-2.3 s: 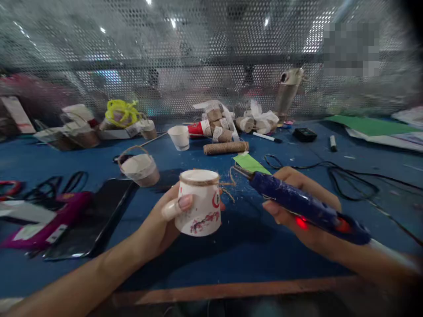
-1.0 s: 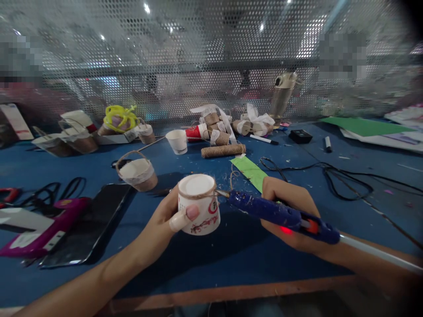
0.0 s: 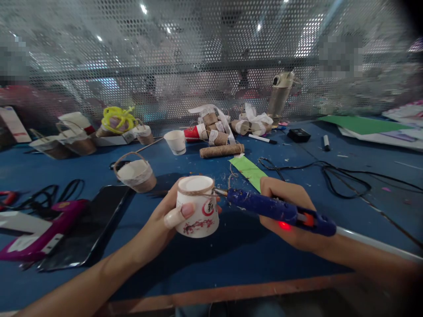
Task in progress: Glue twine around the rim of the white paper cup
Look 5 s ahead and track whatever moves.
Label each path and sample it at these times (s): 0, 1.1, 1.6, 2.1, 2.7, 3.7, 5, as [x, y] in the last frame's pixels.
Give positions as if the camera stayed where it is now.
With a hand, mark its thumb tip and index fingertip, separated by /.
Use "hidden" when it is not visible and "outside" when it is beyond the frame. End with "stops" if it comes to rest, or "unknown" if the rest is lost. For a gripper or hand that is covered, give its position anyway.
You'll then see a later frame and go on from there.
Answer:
white printed paper cup: [198, 207] [197, 210] [197, 208] [210, 213] [213, 218] [215, 224] [217, 218]
blue hot glue gun: [278, 210] [279, 214] [288, 202] [273, 199] [275, 193] [267, 191] [261, 184]
strand of jute twine: [229, 180] [229, 180] [229, 180] [232, 206] [235, 207] [236, 210] [235, 200]
left hand: [195, 204]/[205, 185] [192, 206]/[206, 189] [191, 205]/[206, 187] [212, 213]/[218, 194] [213, 220]/[221, 197] [215, 227]/[223, 202] [219, 218]/[228, 199]
right hand: [261, 213]/[279, 215] [259, 218]/[277, 218] [260, 202]/[272, 209] [241, 220]/[247, 205] [241, 209]/[246, 203] [238, 213]/[247, 202] [235, 201]/[244, 202]

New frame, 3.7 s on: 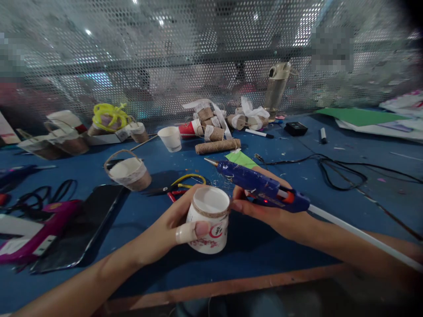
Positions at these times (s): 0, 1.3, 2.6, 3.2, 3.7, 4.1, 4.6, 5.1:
white printed paper cup: [209, 220] [211, 215] [193, 212] [196, 208] stops
blue hot glue gun: [262, 186] [255, 179] [280, 213] [281, 217] [277, 211] [279, 220] [277, 215] [276, 209]
strand of jute twine: [230, 206] [230, 196] [219, 178] stops
left hand: [209, 224]/[217, 198] [213, 214]/[223, 195] [186, 216]/[207, 192] [192, 212]/[201, 182] [189, 208]/[203, 185] [196, 213]/[203, 186] [197, 217]/[202, 179] [186, 215]/[204, 192]
right hand: [233, 208]/[242, 198] [229, 197]/[239, 198] [256, 216]/[271, 214] [256, 214]/[276, 214] [256, 210]/[277, 210] [259, 218]/[276, 215] [256, 212]/[276, 212] [255, 210]/[276, 210]

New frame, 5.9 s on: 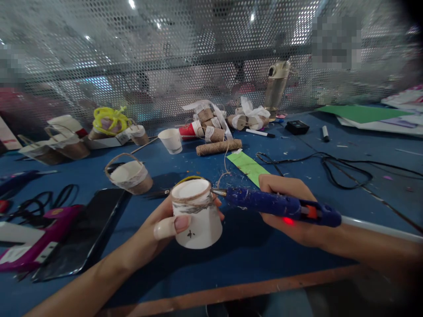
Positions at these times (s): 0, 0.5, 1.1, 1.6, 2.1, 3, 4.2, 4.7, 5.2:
white printed paper cup: [196, 214] [196, 216] [195, 215] [196, 213] [200, 210] [208, 211] [213, 217] [207, 210] [208, 213]
blue hot glue gun: [280, 205] [282, 207] [280, 206] [282, 210] [282, 198] [277, 186] [264, 180] [275, 180] [266, 176]
strand of jute twine: [222, 177] [222, 177] [222, 177] [222, 177] [222, 177] [233, 203] [235, 201] stops
left hand: [190, 217]/[212, 196] [185, 220]/[210, 197] [189, 217]/[210, 195] [191, 213]/[208, 193] [196, 213]/[208, 190] [212, 212]/[217, 192] [217, 218]/[222, 196] [211, 211]/[214, 190] [215, 217]/[217, 194]
right hand: [262, 210]/[280, 211] [261, 209]/[279, 212] [260, 210]/[280, 211] [258, 212]/[278, 214] [257, 202]/[269, 205] [240, 208]/[246, 202] [235, 202]/[242, 204] [242, 201]/[247, 205] [237, 198]/[246, 204]

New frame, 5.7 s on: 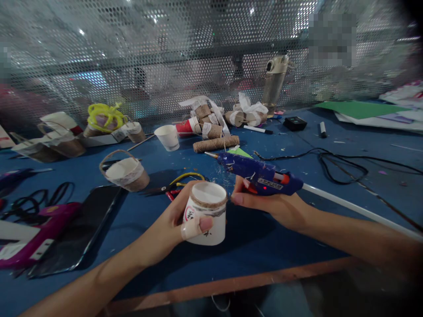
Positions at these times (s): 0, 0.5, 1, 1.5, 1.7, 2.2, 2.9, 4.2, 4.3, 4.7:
white printed paper cup: [206, 213] [207, 219] [204, 218] [209, 225] [208, 225] [206, 215] [202, 217] [197, 203] stops
blue hot glue gun: [259, 173] [257, 180] [255, 177] [252, 179] [251, 179] [253, 178] [254, 179] [284, 187] [284, 196] [279, 203]
strand of jute twine: [229, 198] [229, 204] [227, 197] [227, 197] [227, 196] [227, 195] [225, 196] [224, 182] stops
left hand: [214, 219]/[214, 191] [214, 230]/[218, 194] [198, 219]/[217, 199] [203, 224]/[217, 203] [203, 224]/[222, 203] [204, 209]/[220, 195] [198, 221]/[215, 198] [188, 200]/[212, 183] [185, 198]/[209, 183] [187, 204]/[207, 184]
right hand: [232, 197]/[240, 201] [231, 205]/[240, 203] [233, 197]/[243, 202] [230, 201]/[244, 197] [232, 201]/[242, 196] [230, 204]/[240, 194] [234, 202]/[236, 192] [257, 191]/[269, 195] [258, 199]/[270, 201] [258, 206]/[272, 204]

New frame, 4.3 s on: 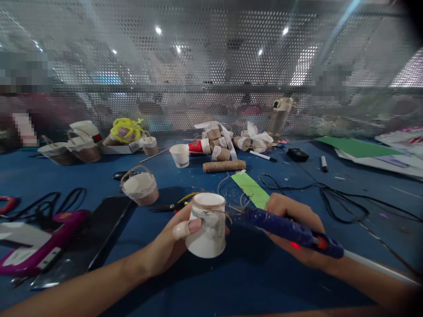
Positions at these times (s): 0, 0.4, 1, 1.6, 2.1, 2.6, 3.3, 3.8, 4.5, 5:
white printed paper cup: [208, 225] [208, 227] [206, 223] [207, 223] [209, 223] [209, 225] [210, 228] [208, 228] [218, 225] [222, 234]
blue hot glue gun: [291, 231] [286, 236] [281, 242] [278, 247] [277, 247] [279, 251] [281, 246] [277, 236] [271, 225] [276, 213]
strand of jute twine: [230, 209] [230, 209] [230, 209] [230, 209] [230, 209] [230, 209] [230, 209] [230, 209] [236, 221] [242, 226]
left hand: [201, 222]/[221, 208] [201, 227]/[218, 208] [213, 230]/[214, 204] [217, 231]/[215, 207] [218, 231]/[215, 208] [219, 233]/[217, 210] [216, 235]/[218, 214] [214, 234]/[218, 214] [227, 231]/[224, 210] [232, 245]/[229, 218]

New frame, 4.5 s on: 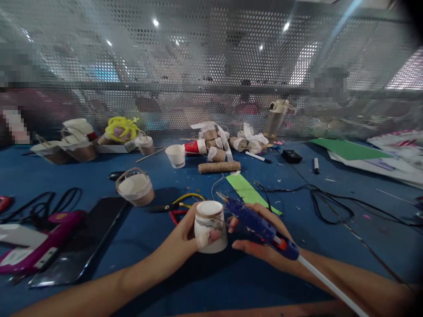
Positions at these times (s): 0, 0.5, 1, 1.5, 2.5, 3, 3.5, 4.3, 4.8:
white printed paper cup: [211, 226] [215, 234] [216, 239] [216, 241] [210, 232] [200, 232] [202, 233] [203, 233] [204, 227]
blue hot glue gun: [260, 227] [265, 216] [263, 214] [261, 212] [259, 209] [270, 229] [273, 234] [271, 240] [268, 233]
strand of jute twine: [228, 222] [234, 227] [234, 228] [234, 227] [229, 221] [225, 210] stops
left hand: [219, 232]/[217, 212] [223, 246]/[222, 219] [223, 249]/[224, 224] [223, 252]/[225, 225] [210, 230]/[220, 210] [197, 233]/[214, 216] [201, 233]/[214, 214] [209, 235]/[210, 207] [210, 229]/[214, 208]
right hand: [238, 251]/[241, 227] [239, 233]/[247, 223] [237, 230]/[243, 222] [236, 232]/[244, 222] [235, 224]/[242, 221] [247, 232]/[265, 234] [254, 235]/[270, 238] [254, 240]/[271, 243] [255, 235]/[271, 238]

